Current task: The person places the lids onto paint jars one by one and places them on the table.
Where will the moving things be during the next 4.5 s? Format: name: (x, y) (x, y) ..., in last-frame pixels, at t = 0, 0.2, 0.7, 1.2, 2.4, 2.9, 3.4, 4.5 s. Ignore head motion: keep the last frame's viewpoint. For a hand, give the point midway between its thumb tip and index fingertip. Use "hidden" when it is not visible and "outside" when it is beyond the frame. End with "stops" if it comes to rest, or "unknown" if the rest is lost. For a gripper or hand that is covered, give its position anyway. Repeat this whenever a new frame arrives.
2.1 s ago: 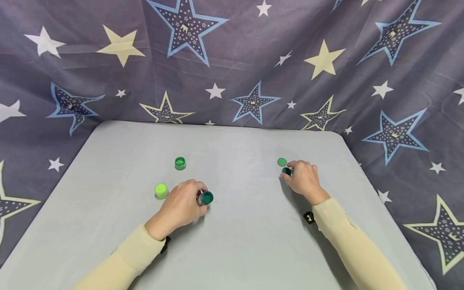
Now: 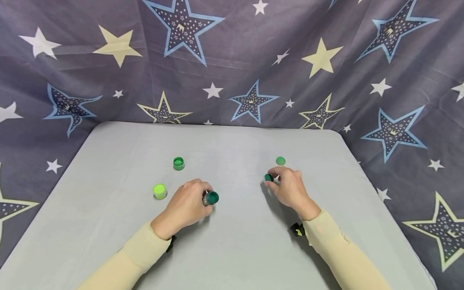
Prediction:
dark green paint jar: (211, 198) (211, 199) (213, 199) (215, 199) (220, 199) stops
dark green jar lid: (269, 178) (266, 180) (258, 184) (249, 189) (231, 197) stops
left hand: (206, 201) (206, 202) (208, 202) (209, 203) (214, 202) (215, 203) (215, 204) (219, 204)
right hand: (260, 178) (257, 180) (249, 185) (241, 190) (224, 199) stops

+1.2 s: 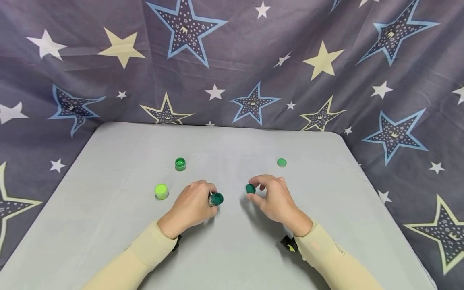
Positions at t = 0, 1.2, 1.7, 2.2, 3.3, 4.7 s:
dark green jar lid: (250, 189) (233, 198) stops
left hand: (210, 203) (215, 203) (216, 204) (216, 205) (220, 205) (221, 207)
right hand: (242, 191) (226, 199) (223, 199) (222, 201) (223, 200) (226, 201)

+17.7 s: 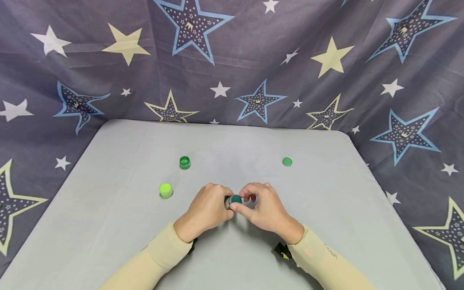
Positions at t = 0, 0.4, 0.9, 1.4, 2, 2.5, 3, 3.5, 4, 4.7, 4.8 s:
dark green paint jar: (229, 202) (229, 202) (229, 203) (229, 202) (229, 202) (229, 202) (229, 202) (229, 202) (228, 199) (213, 187) (208, 185)
dark green jar lid: (236, 200) (236, 200) (235, 200) (235, 200) (236, 200) (236, 200) (235, 200) (236, 200) (234, 198) (216, 185) (211, 183)
left hand: (226, 208) (226, 208) (226, 208) (227, 208) (226, 208) (227, 207) (227, 207) (227, 208) (225, 203) (211, 189) (206, 187)

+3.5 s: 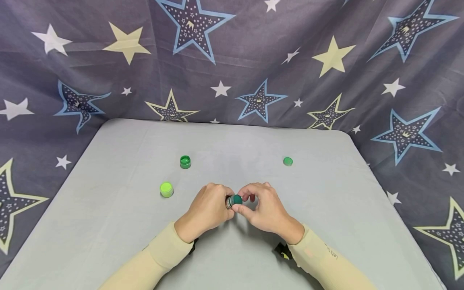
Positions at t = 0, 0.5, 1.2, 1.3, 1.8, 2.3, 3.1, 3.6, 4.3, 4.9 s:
dark green paint jar: (230, 201) (228, 199) (214, 186) (209, 184) (189, 185) (188, 188) stops
dark green jar lid: (236, 200) (234, 197) (216, 184) (211, 182) (189, 182) (188, 186) stops
left hand: (227, 207) (226, 203) (211, 189) (206, 187) (183, 186) (180, 188) (187, 188) (183, 174) (178, 160) (179, 160)
right hand: (230, 203) (232, 197) (233, 196) (233, 196) (233, 197) (238, 196) (246, 194) (254, 190) (260, 185) (261, 183)

